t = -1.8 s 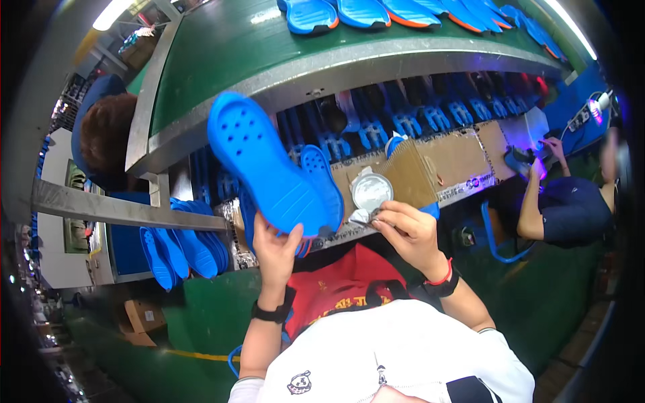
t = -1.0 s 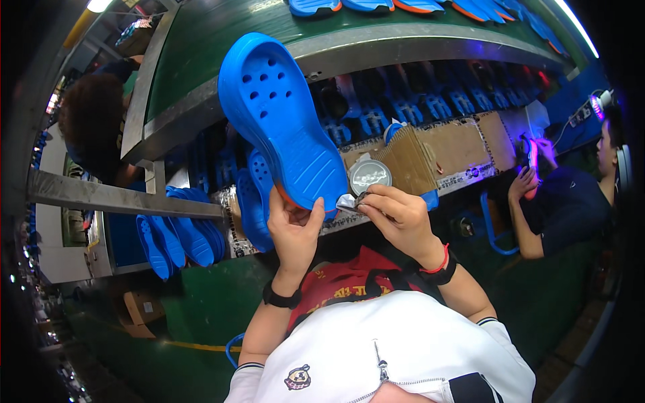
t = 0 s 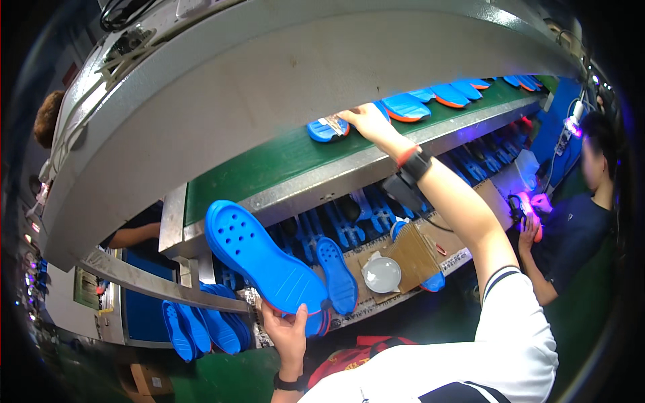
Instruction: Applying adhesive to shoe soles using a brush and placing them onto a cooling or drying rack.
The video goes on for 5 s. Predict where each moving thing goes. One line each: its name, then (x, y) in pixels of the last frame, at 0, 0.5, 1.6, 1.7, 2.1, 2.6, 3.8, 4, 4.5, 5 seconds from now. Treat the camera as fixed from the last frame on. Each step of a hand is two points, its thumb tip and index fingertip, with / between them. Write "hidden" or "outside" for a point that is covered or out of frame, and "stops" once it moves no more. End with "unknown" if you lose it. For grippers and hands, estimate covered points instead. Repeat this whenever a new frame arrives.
small metal adhesive applicator with white pad: (336, 123) hidden (429, 232) (415, 243) (386, 279) (383, 281) (369, 289) (365, 293) (372, 286) (410, 272)
blue shoe sole with orange trim: (264, 260) (241, 270) (301, 120) (302, 116) (318, 147) stops
blue shoe sole with orange trim: (287, 309) (287, 309) (287, 309) (287, 309) (280, 308) (275, 307) (316, 245) (316, 243) (319, 241) (283, 147)
left hand: (305, 307)/(273, 287) (283, 312)/(251, 296) (344, 113)/(343, 116) (349, 105)/(346, 116) (324, 255)/(314, 238) (277, 329)/(272, 329) (345, 289)/(325, 274) (344, 289)/(324, 275) (346, 289)/(324, 273) (277, 159)/(274, 166)
right hand: (338, 111)/(338, 114) (321, 93)/(324, 95) (442, 228)/(433, 228) (430, 235)/(423, 236) (393, 276)/(394, 275) (388, 283)/(390, 281) (381, 291)/(382, 285) (377, 293)/(378, 287) (383, 287)/(384, 282) (422, 273)/(424, 269)

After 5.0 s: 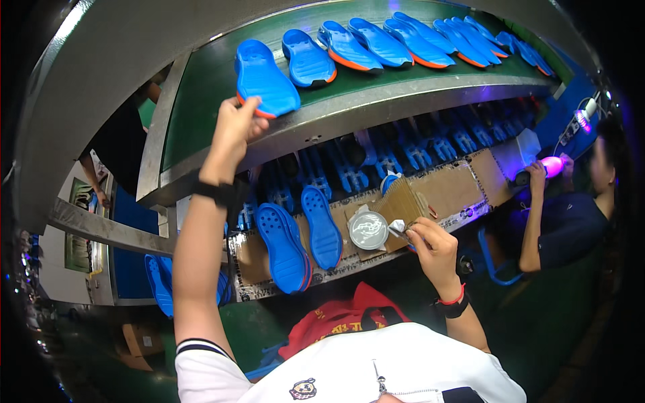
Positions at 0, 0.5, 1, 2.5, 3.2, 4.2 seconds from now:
small metal adhesive applicator with white pad: (399, 230) (390, 241) (381, 248) (340, 261) (386, 243) (368, 234)
blue shoe sole with orange trim: (264, 79) (290, 74) stops
blue shoe sole with orange trim: (321, 228) (321, 228) (321, 226) (280, 196) (234, 88) (247, 82)
left hand: (260, 96)/(258, 104) (310, 218)/(298, 203) (324, 253)/(321, 254) (318, 259)/(286, 236) (225, 106)/(224, 108) (275, 279)/(269, 268)
right hand: (412, 233)/(415, 229) (402, 243)/(404, 240) (393, 251)/(395, 246) (352, 263)/(354, 256) (399, 248)/(403, 242) (370, 238)/(372, 236)

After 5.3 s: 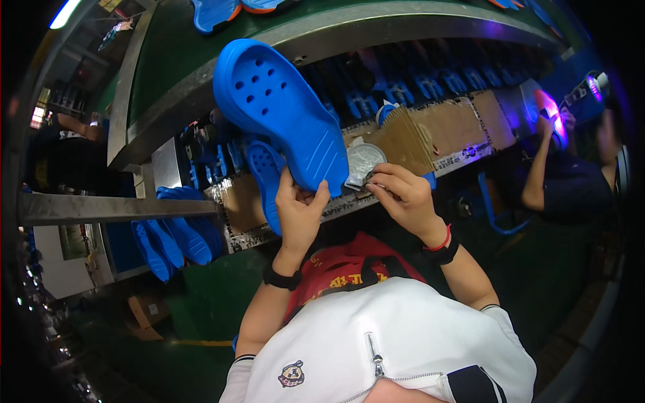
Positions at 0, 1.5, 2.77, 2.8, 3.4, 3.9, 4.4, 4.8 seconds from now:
small metal adhesive applicator with white pad: (356, 184) (381, 181) (333, 201) (332, 201) (333, 201) (347, 204) (312, 212) (297, 212)
blue shoe sole with orange trim: (284, 119) (172, 39) (199, 26) stops
blue shoe sole with orange trim: (190, 234) (190, 234) (191, 232) (191, 233) (230, 224) (226, 207) (219, 182) (225, 154)
stack of blue shoe soles: (207, 235) (207, 235) (207, 228) (208, 230) (249, 216) (243, 207) hidden hidden
left hand: (324, 183)/(304, 156) (153, 52)/(157, 60) (208, 250)/(209, 248) (209, 253)/(209, 251) (252, 255)/(250, 250) (231, 240)/(221, 235) (258, 225)/(232, 207) (271, 213)/(242, 196)
right hand: (375, 185)/(377, 179) (397, 184)/(400, 179) (346, 201)/(347, 195) (346, 201)/(347, 195) (345, 203)/(346, 197) (360, 204)/(361, 199) (329, 212)/(328, 205) (314, 216)/(311, 207)

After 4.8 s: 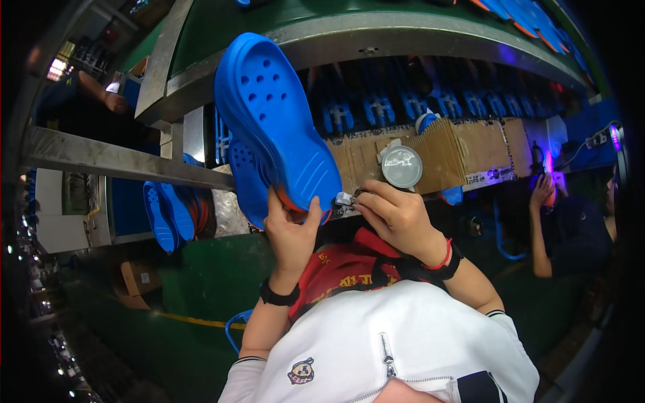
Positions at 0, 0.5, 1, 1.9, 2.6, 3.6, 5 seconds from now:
small metal adhesive applicator with white pad: (347, 200) (344, 200) (393, 171) (425, 185) (436, 192) (431, 195) (423, 185)
blue shoe sole with orange trim: outside outside outside hidden (220, 8) hidden outside
blue shoe sole with orange trim: (279, 126) (283, 123) (269, 56) outside hidden outside outside
left hand: (316, 198)/(287, 174) (317, 198)/(283, 171) (285, 134)/(266, 106) outside outside outside outside
right hand: (362, 208)/(363, 198) (361, 204)/(361, 195) (408, 180)/(411, 173) (437, 192)/(440, 187) (447, 196)/(449, 194) (443, 198)/(446, 196) (437, 189)/(438, 187)

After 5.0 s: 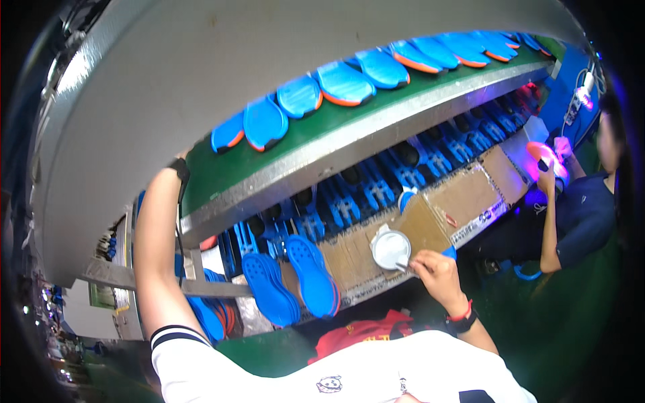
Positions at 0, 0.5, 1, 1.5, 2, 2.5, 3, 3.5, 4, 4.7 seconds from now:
small metal adhesive applicator with white pad: (403, 265) (395, 257) (388, 255) (390, 254) (373, 272) (365, 274) (382, 254) (390, 260) (391, 269) (352, 297)
blue shoe sole with orange trim: (269, 289) (269, 289) (259, 290) (304, 251) (317, 230) (313, 228) (303, 222) (213, 163) (221, 162) (221, 162)
blue shoe sole with orange trim: (311, 276) (311, 276) (311, 276) (311, 276) (311, 276) (311, 276) (311, 276) (311, 276) (312, 275) (289, 255)
left hand: (219, 109)/(209, 119) (264, 292)/(241, 285) (270, 319)/(262, 309) (335, 287)/(320, 273) (348, 277)/(331, 262) (343, 278)/(322, 260) (336, 268)/(308, 250) (212, 172)/(217, 173) (313, 297)/(292, 283) (319, 303)/(295, 284)
right hand: (416, 264)/(417, 262) (402, 256)/(403, 253) (391, 258)/(394, 256) (397, 253)/(397, 249) (385, 275)/(386, 269) (378, 274)/(379, 269) (394, 257)/(395, 251) (405, 259)/(405, 254) (402, 268)/(404, 263) (368, 297)/(369, 291)

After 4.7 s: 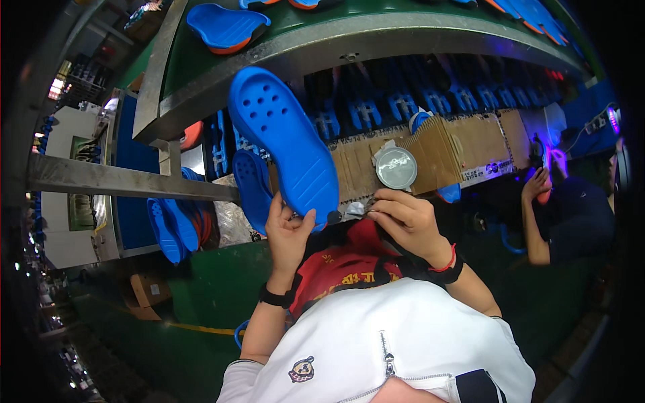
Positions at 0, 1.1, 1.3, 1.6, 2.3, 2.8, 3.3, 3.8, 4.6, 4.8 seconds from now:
small metal adhesive applicator with white pad: (358, 210) (359, 198) (383, 183) (401, 186) (386, 199) (362, 203) (341, 208) (344, 204) (379, 189) (381, 190)
blue shoe sole with orange trim: (287, 148) (293, 125) (288, 104) outside (247, 17) stops
blue shoe sole with orange trim: (253, 189) (253, 189) (253, 189) (253, 189) (260, 192) (258, 178) (273, 139) (281, 138) (187, 35) (194, 44)
left hand: (313, 212)/(287, 186) (327, 205)/(297, 180) (323, 187)/(287, 161) (233, 17)/(236, 13) (259, 217)/(240, 210) (286, 220)/(270, 199) (310, 208)/(289, 192) (312, 211)/(282, 184) (179, 61)/(187, 61) (204, 112)/(193, 102)
right hand: (376, 214)/(379, 205) (376, 202)/(379, 195) (398, 191)/(402, 184) (415, 190)/(419, 185) (400, 202)/(402, 196) (378, 207)/(380, 201) (359, 213)/(358, 205) (361, 207)/(362, 199) (393, 194)/(397, 188) (395, 196)/(398, 191)

